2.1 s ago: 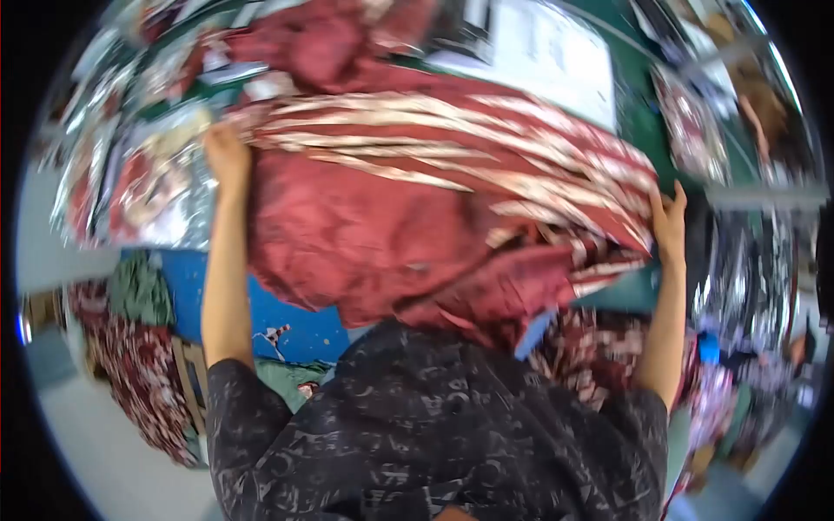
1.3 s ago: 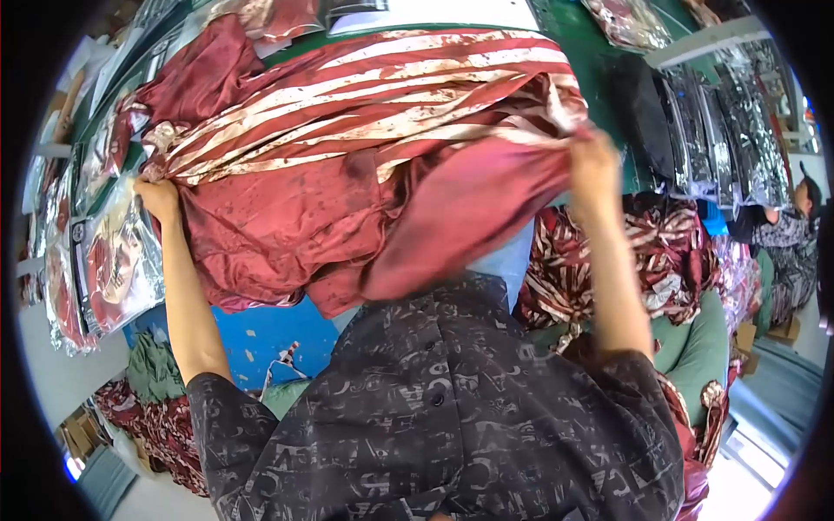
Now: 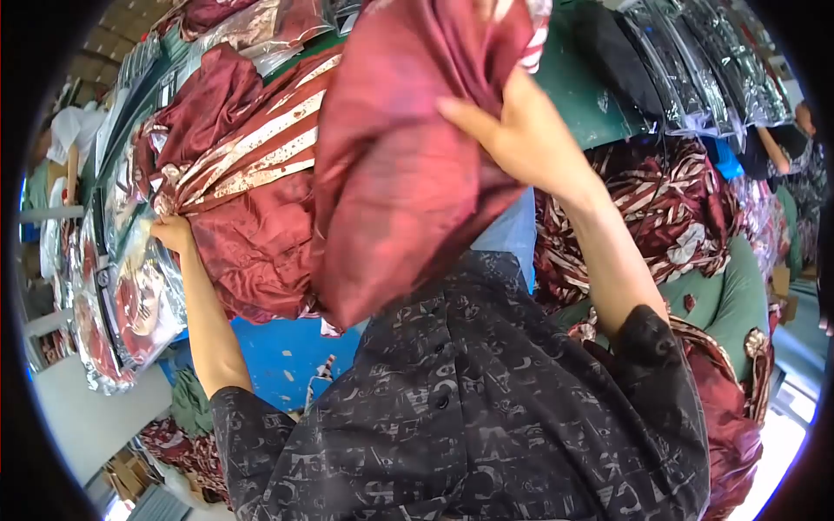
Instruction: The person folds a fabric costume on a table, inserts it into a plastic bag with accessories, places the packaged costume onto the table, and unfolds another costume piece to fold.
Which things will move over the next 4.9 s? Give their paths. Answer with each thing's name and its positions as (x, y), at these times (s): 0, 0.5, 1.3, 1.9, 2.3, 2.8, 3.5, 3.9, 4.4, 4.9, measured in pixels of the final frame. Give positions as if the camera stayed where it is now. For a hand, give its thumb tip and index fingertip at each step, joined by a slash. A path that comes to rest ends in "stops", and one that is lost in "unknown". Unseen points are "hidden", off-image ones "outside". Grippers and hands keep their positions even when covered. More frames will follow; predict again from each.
red and white striped costume: (339, 163) (342, 164) (299, 176) (349, 151) (328, 169) (302, 198) (304, 180) (324, 163) (324, 173) (275, 199)
left hand: (163, 211)/(160, 217) (150, 225)/(154, 222) (127, 236)/(132, 232) (231, 170)/(224, 153) (172, 199)/(163, 192) (134, 214)/(140, 224) (133, 218)/(120, 213) (243, 112)/(248, 102) (227, 119)/(224, 112) (163, 229)/(154, 233)
right hand: (473, 109)/(487, 64) (602, 151)/(610, 122) (452, 14)/(452, 7) (454, 93)/(452, 72) (490, 38)/(479, 33) (458, 22)/(460, 11) (477, 7)/(487, 9) (484, 30)/(505, 27) (485, 19)/(495, 7) (303, 110)/(282, 107)

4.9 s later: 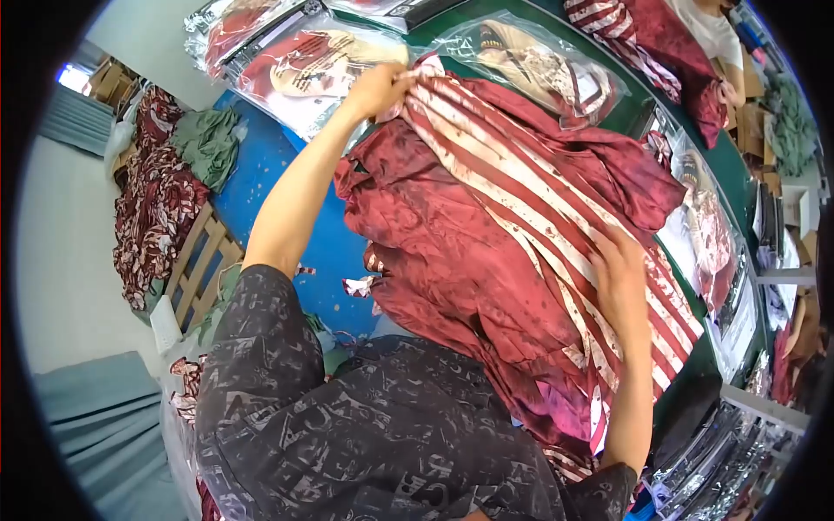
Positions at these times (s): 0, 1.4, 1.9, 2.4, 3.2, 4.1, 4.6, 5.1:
red and white striped costume: (508, 241) (507, 232) (523, 243) (538, 251) (527, 272) (526, 268) (536, 287) (528, 279)
left hand: (415, 87)/(403, 72) (440, 154)/(444, 147) (509, 127)/(519, 119) (471, 78)/(469, 73) (486, 182)/(504, 172) (499, 155)/(496, 140) (508, 150)/(532, 142) (484, 136)/(515, 123)
right hand: (601, 256)/(600, 233) (548, 161)/(538, 152) (697, 190)/(709, 191) unknown

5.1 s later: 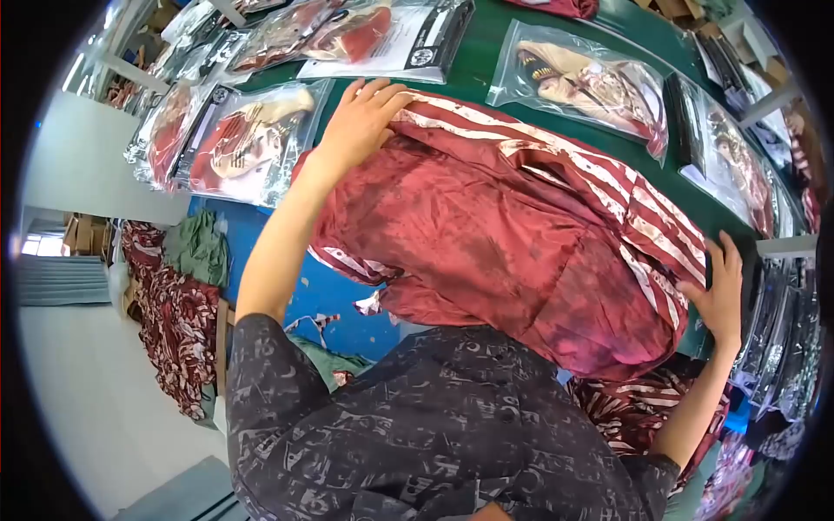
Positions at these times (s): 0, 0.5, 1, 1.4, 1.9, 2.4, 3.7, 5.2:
red and white striped costume: (502, 228) (522, 238) (511, 233) (503, 235) (487, 228) (501, 199) (458, 217) (490, 248)
left hand: (386, 125)/(404, 99) (391, 125)/(401, 116) (474, 112)/(467, 96) (437, 87)/(429, 85) (416, 104)/(407, 101) (408, 58)/(397, 48) (322, 283)/(317, 266) (387, 312)/(385, 303)
right hand: (687, 279)/(705, 234) (620, 256)/(613, 233) (690, 264)/(700, 275) (685, 271)/(688, 288) (678, 254)/(685, 273) (714, 204)/(720, 215) (627, 299)/(628, 298) (633, 340)/(628, 333)

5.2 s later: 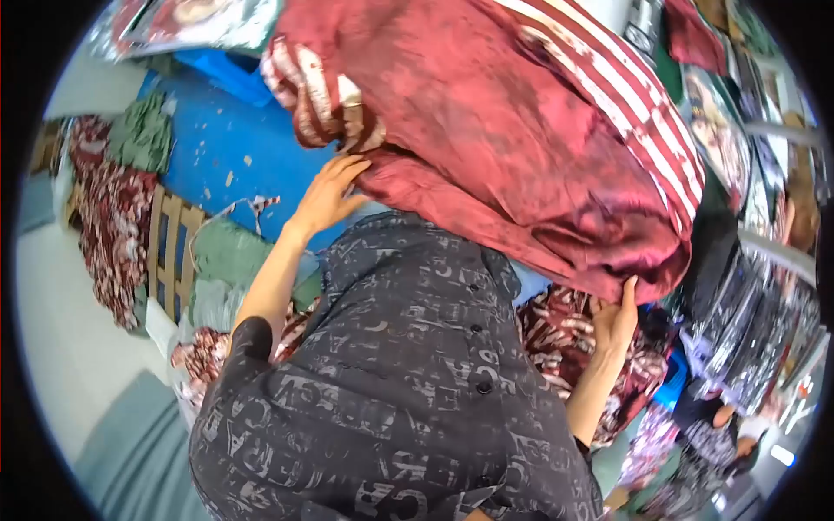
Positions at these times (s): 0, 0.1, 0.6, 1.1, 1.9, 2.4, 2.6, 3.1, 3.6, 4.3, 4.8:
red and white striped costume: (502, 137) (504, 134) (622, 185) (557, 128) (508, 82) (513, 80) (506, 88) (513, 91) (543, 106) (508, 84) (537, 87)
left hand: (361, 188)/(360, 176) (351, 196)/(355, 185) (289, 290)/(272, 261) outside outside outside outside outside outside outside/(265, 12) outside
right hand: (630, 279)/(623, 271) (639, 282)/(633, 275) (672, 312)/(671, 305) (698, 242)/(701, 242) (689, 200)/(692, 208) (675, 182)/(688, 175) (675, 186)/(686, 181) (669, 170)/(675, 172) (669, 221)/(681, 214) (654, 196)/(662, 186) (660, 213)/(677, 204)

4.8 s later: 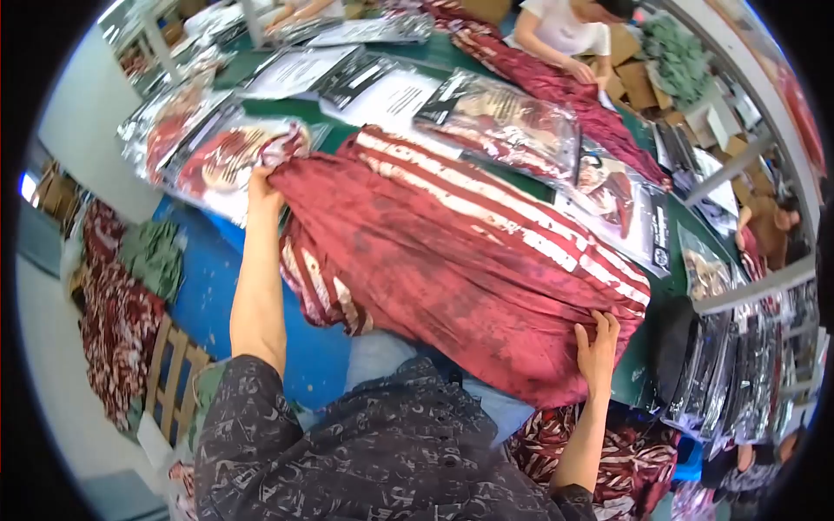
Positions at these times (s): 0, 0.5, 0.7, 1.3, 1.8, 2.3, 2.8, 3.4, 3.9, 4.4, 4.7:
red and white striped costume: (463, 260) (436, 254) (433, 264) (442, 267) (448, 270) (447, 272) (446, 269) (451, 262) (439, 278) (491, 311) (509, 305)
left hand: (270, 167)/(278, 155) (269, 156)/(275, 143) (308, 197)/(323, 186) (340, 175)/(324, 172) (338, 168)/(328, 167) (358, 184)/(348, 172) (348, 207)/(350, 193) (323, 324)/(321, 310) (297, 355)/(296, 361) (290, 262)/(330, 257) (349, 229)/(360, 209)
right hand: (582, 328)/(598, 313) (594, 320)/(612, 310) (592, 321)/(608, 308) (600, 326)/(614, 313) (583, 322)/(604, 311) (587, 318)/(610, 302) (583, 319)/(605, 306) (584, 319)/(603, 306) (584, 321)/(603, 309) (343, 470)/(319, 445) (483, 405)/(478, 397)

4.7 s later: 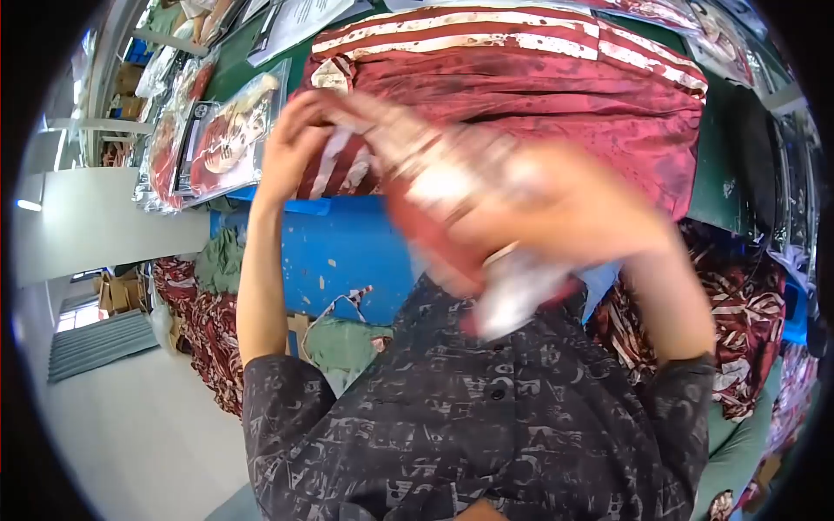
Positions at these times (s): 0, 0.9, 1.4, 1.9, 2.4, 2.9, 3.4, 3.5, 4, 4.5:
red and white striped costume: (502, 104) (505, 103) (496, 128) (489, 114) (506, 107) (513, 85) (481, 89) (489, 88) (515, 98) (497, 98)
left hand: (310, 121)/(317, 100) (322, 92)/(317, 93) (365, 104)/(359, 87) (372, 179)/(383, 147) (374, 173)/(380, 153) (395, 94)/(384, 103) (323, 133)/(315, 136) (321, 130)/(315, 137) (462, 80)/(465, 58) (462, 102)/(458, 89)
right hand: (480, 233)/(482, 226) (664, 130)/(675, 126) (695, 160)/(721, 158) (633, 238)/(633, 222) (728, 247)/(713, 235) (695, 101)/(714, 108) (696, 93)/(704, 105) (702, 96)/(712, 110) (704, 83)/(713, 99) (686, 77)/(708, 91)

